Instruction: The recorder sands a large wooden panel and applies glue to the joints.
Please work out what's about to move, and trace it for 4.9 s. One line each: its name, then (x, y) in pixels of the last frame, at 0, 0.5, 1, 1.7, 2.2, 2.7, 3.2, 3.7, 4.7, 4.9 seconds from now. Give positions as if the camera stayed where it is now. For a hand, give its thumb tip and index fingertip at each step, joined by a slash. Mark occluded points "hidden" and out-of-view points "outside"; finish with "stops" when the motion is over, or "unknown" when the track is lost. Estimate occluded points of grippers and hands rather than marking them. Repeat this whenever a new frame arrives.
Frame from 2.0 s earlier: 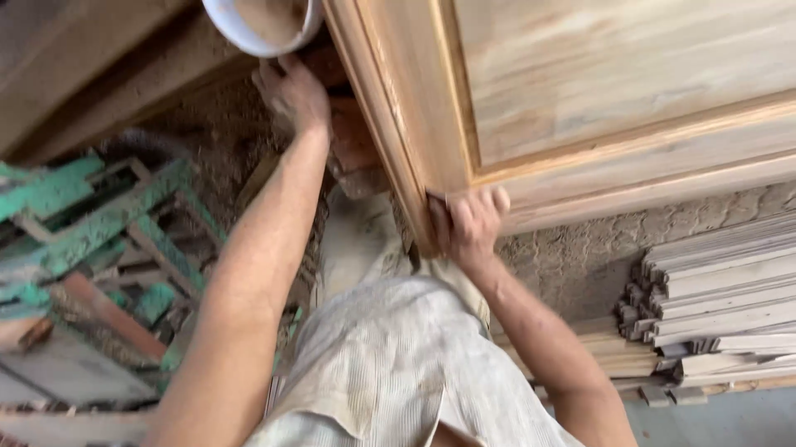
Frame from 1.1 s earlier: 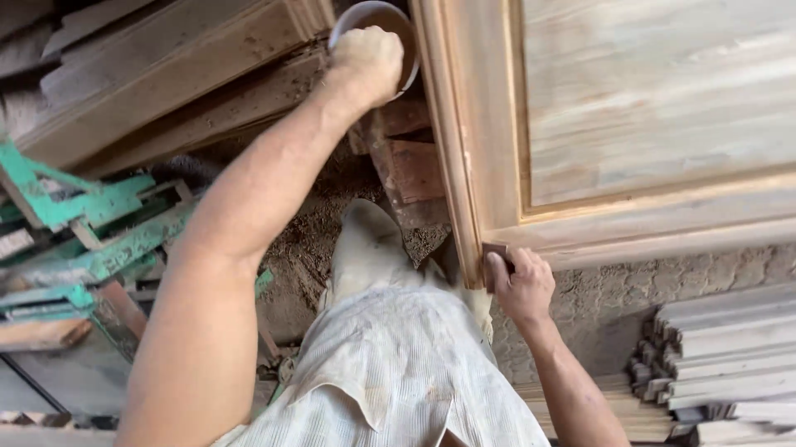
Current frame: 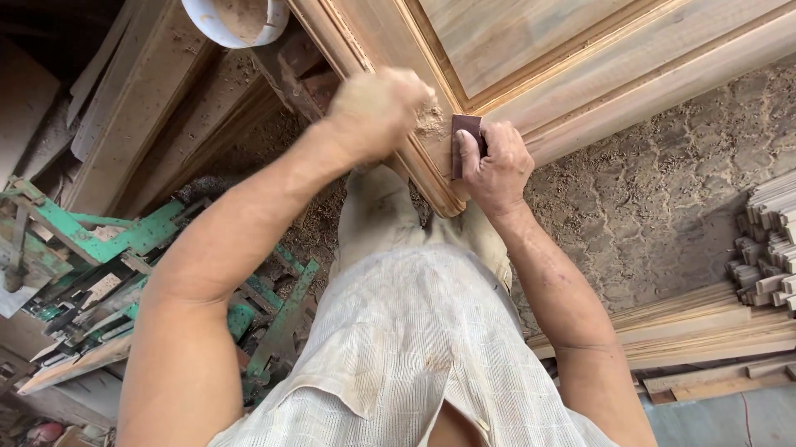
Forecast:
folded brown sandpaper: (465, 139) (446, 155) (435, 153) (351, 15) (413, 83) outside outside outside outside outside
left hand: (398, 101)/(401, 113) (283, 99)/(273, 107) (277, 65)/(264, 65) (264, 62)/(281, 62) (263, 61)/(284, 60) (256, 63)/(287, 70) (280, 63)/(282, 73) (299, 69)/(272, 75) (302, 55)/(262, 58) (255, 68)/(283, 67)
right hand: (466, 128)/(476, 133) (438, 147)/(451, 148) (430, 141)/(439, 148) (346, 2)/(361, 18) (406, 80)/(418, 84) outside outside outside outside unknown

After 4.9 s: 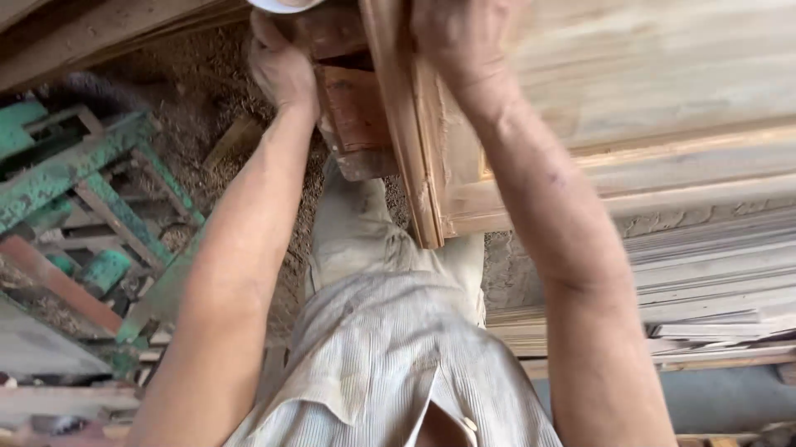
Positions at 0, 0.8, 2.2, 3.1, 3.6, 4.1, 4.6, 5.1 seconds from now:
folded brown sandpaper: (434, 1) (448, 157) outside outside (419, 5) (429, 60) outside (450, 219)
left hand: (263, 25)/(289, 27) (267, 39)/(297, 37) (304, 28)/(268, 19) (276, 16)/(274, 14) (294, 35)/(261, 21) (285, 21)/(285, 32) (271, 24)/(275, 19) (269, 12)/(272, 1)

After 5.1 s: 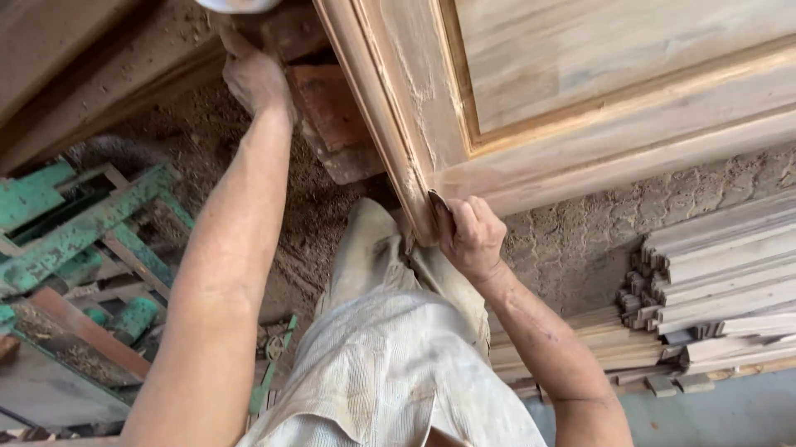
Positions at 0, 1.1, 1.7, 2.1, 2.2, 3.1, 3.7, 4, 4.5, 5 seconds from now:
folded brown sandpaper: (439, 206) (441, 199) (433, 101) (433, 125) (392, 68) (395, 43) (369, 10) (363, 2) outside outside
left hand: (236, 32)/(241, 25) (236, 31)/(269, 33) (216, 34)/(258, 56) (247, 32)/(238, 31) (258, 31)/(236, 32) (249, 40)/(248, 48) (280, 52)/(244, 52) (261, 45)/(235, 48) (231, 25)/(254, 36) (263, 40)/(246, 45)
right hand: (444, 204)/(448, 209) (439, 194)/(450, 199) (429, 87)/(449, 99) (428, 113)/(436, 130) (390, 57)/(398, 74) (384, 39)/(398, 47) outside (369, 0)/(383, 7) outside outside

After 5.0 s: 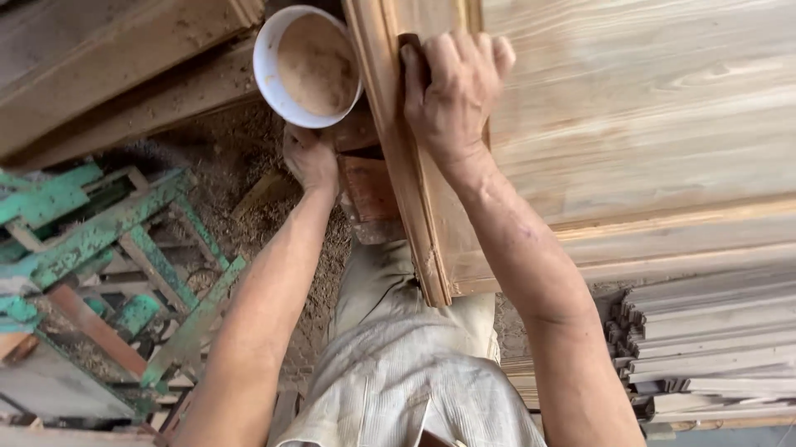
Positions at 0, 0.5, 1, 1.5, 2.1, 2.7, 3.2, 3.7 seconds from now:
folded brown sandpaper: (412, 53) (437, 14) (412, 59) outside outside outside outside outside
white plastic tub of wood dust: (307, 66) (310, 62) (307, 57) (299, 48) stops
left hand: (323, 117)/(305, 115) (280, 94)/(283, 99) (282, 61)/(286, 67) (269, 111)/(272, 105) (330, 100)/(300, 82) (330, 95)/(305, 83) (325, 95)/(306, 83) (322, 96)/(311, 89)
right hand: (414, 36)/(425, 65) outside/(442, 23) (403, 47)/(427, 65) outside unknown

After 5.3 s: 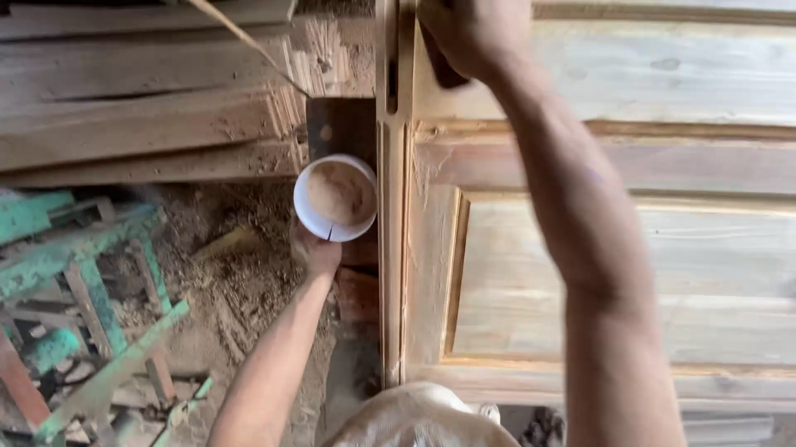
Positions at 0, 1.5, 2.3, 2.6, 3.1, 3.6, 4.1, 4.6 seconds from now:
folded brown sandpaper: hidden (427, 198) (423, 242) (419, 334) outside (486, 423) (459, 175) (426, 160)
left hand: (332, 213)/(327, 220) (332, 207)/(331, 199) (329, 216)/(323, 202) (325, 209)/(321, 200) (325, 266)/(322, 244) (391, 430)/(400, 428) (337, 301)/(341, 296) (349, 298)/(341, 292)

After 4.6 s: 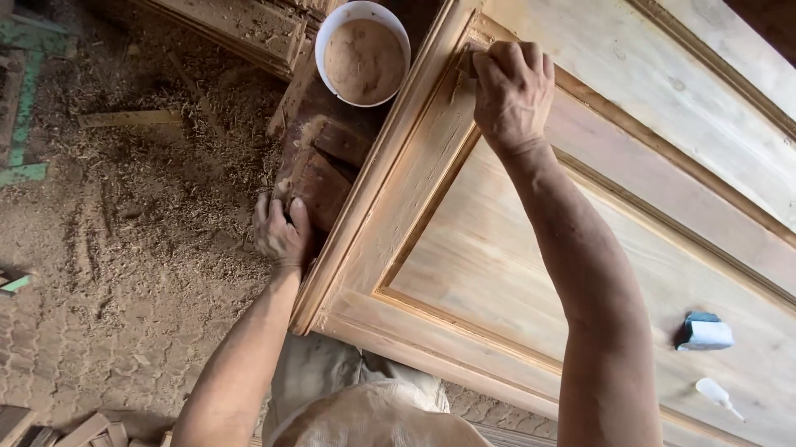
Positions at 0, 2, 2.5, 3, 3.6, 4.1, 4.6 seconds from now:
folded brown sandpaper: (474, 58) (370, 274) (371, 297) (450, 103) (436, 160) outside (580, 388)
left hand: (298, 202)/(286, 199) (312, 183)/(291, 181) (303, 187)/(289, 191) (309, 192)/(295, 194) (247, 274)/(234, 262) (298, 434)/(297, 441) (337, 419)/(326, 413)
right hand: (480, 53)/(479, 53) (371, 276)/(367, 278) (381, 297)/(364, 291) (448, 114)/(448, 115) (414, 173)/(409, 163) outside (567, 392)/(584, 383)

